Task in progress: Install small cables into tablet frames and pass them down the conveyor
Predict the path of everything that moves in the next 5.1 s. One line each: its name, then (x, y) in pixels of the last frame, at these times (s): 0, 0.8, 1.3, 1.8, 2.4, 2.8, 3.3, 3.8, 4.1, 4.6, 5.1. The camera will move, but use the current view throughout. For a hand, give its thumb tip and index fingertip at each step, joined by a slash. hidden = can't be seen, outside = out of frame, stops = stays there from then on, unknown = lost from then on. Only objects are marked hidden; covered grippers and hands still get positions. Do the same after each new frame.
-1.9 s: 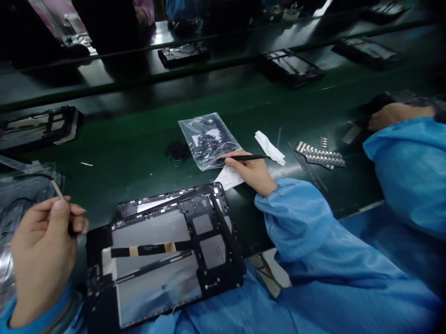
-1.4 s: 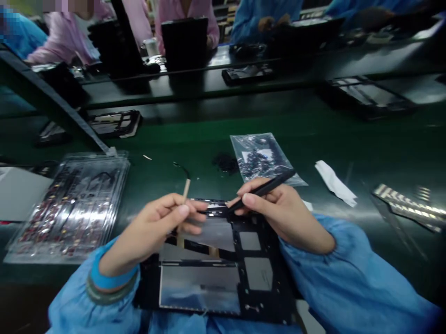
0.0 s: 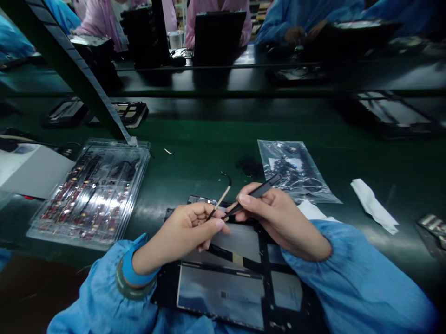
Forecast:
black tweezers: (254, 195) (247, 198) (257, 195) (250, 197) (257, 195) (259, 194) (254, 196) (261, 194) (254, 195) (282, 197) (277, 202)
small black flex cable with beige strip: (222, 199) (226, 205) (207, 190) (220, 195) (208, 190) (215, 192) (222, 199) (195, 182) (196, 183) (206, 186) (208, 188)
left hand: (228, 222)/(225, 222) (225, 218)/(228, 232) (219, 211)/(222, 216) (228, 225)/(223, 224) (215, 212)/(216, 211) (218, 215)/(222, 214) (228, 225)/(226, 231) (203, 201)/(211, 202) (199, 200)/(213, 204) (207, 204)/(218, 211) (206, 204)/(217, 215)
right hand: (237, 196)/(238, 201) (232, 200)/(235, 207) (242, 194)/(244, 200) (235, 197)/(238, 202) (239, 195)/(243, 200) (236, 198)/(240, 201) (236, 200)/(239, 203) (236, 198)/(242, 201) (228, 202)/(233, 206) (251, 195)/(239, 196) (250, 196)/(243, 197)

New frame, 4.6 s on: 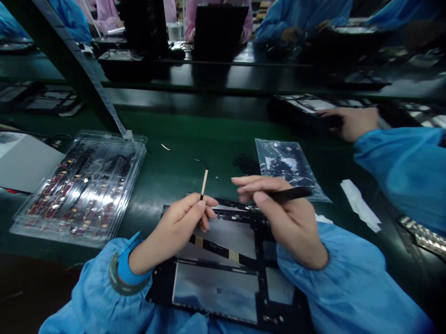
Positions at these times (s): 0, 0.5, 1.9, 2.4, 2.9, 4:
black tweezers: (282, 195) (276, 200) (319, 200) (230, 243) (222, 242) (245, 254)
small black flex cable with beige strip: (204, 183) (207, 184) (297, 226) (228, 221) (221, 220) (234, 221)
right hand: (251, 193)/(238, 193) (250, 193)/(242, 194) (277, 202)/(271, 204) (247, 236)/(232, 224) (238, 238)/(229, 225) (264, 248)/(245, 233)

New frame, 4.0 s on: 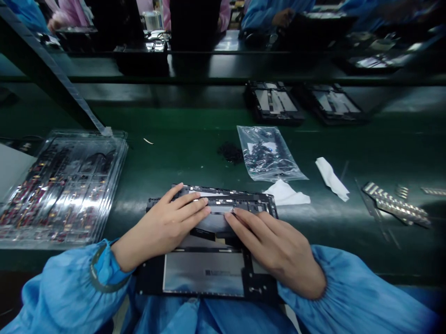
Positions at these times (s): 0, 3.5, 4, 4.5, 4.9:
black tweezers: (229, 236) hidden hidden hidden (365, 193)
small black flex cable with beige strip: hidden hidden hidden (106, 214) (130, 197)
black tablet frame with silver panel: (211, 249) (156, 98) (135, 95) stops
black tablet frame with silver panel: (273, 102) (273, 102) (242, 98) (214, 94) (220, 193)
left hand: (190, 221)/(211, 212) (66, 191)/(79, 178) (49, 178)/(54, 184) (79, 162)/(101, 175) (159, 191)/(155, 190)
right hand: (246, 227)/(229, 215) (191, 86)/(184, 103) unknown

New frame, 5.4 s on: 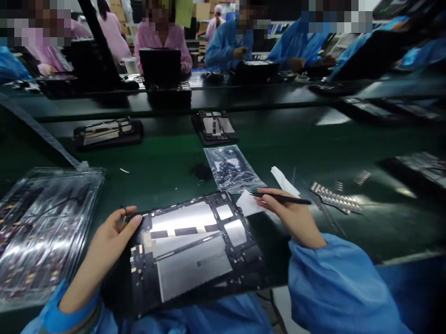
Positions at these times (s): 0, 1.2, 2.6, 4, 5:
black tweezers: (282, 198) (264, 189) (212, 201) (220, 184) (198, 200)
small black flex cable with beige strip: (125, 213) (106, 200) (173, 207) (154, 203) (170, 214)
left hand: (143, 216)/(138, 212) (121, 211)/(121, 200) (183, 226)/(192, 224) (156, 218)/(174, 220) (172, 228)/(192, 228)
right hand: (264, 194)/(260, 193) (248, 187)/(246, 182) (196, 206)/(196, 206) (203, 184)/(196, 192) (176, 204)/(174, 203)

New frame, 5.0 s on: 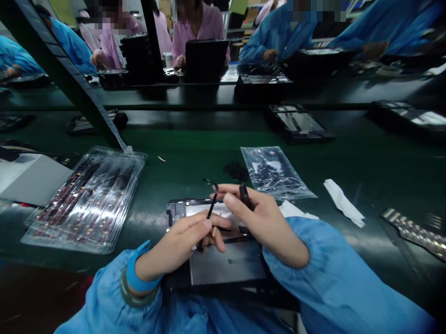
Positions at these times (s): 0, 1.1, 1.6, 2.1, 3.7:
black tweezers: (245, 197) (303, 183) (240, 219) (228, 229) hidden
small black flex cable with beige strip: (212, 204) (269, 193) (228, 198) (218, 202) (232, 202)
right hand: (222, 195)/(216, 194) (266, 178)/(266, 186) (239, 202)/(228, 197) (231, 213)/(223, 205) (262, 213)/(248, 206)

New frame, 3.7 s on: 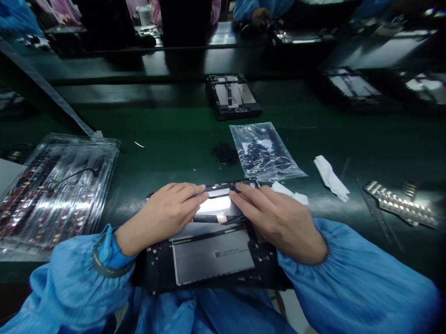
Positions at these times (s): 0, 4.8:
black tablet frame with silver panel: (352, 90) (227, 106)
left hand: (196, 207)/(207, 199) (189, 107)/(200, 117)

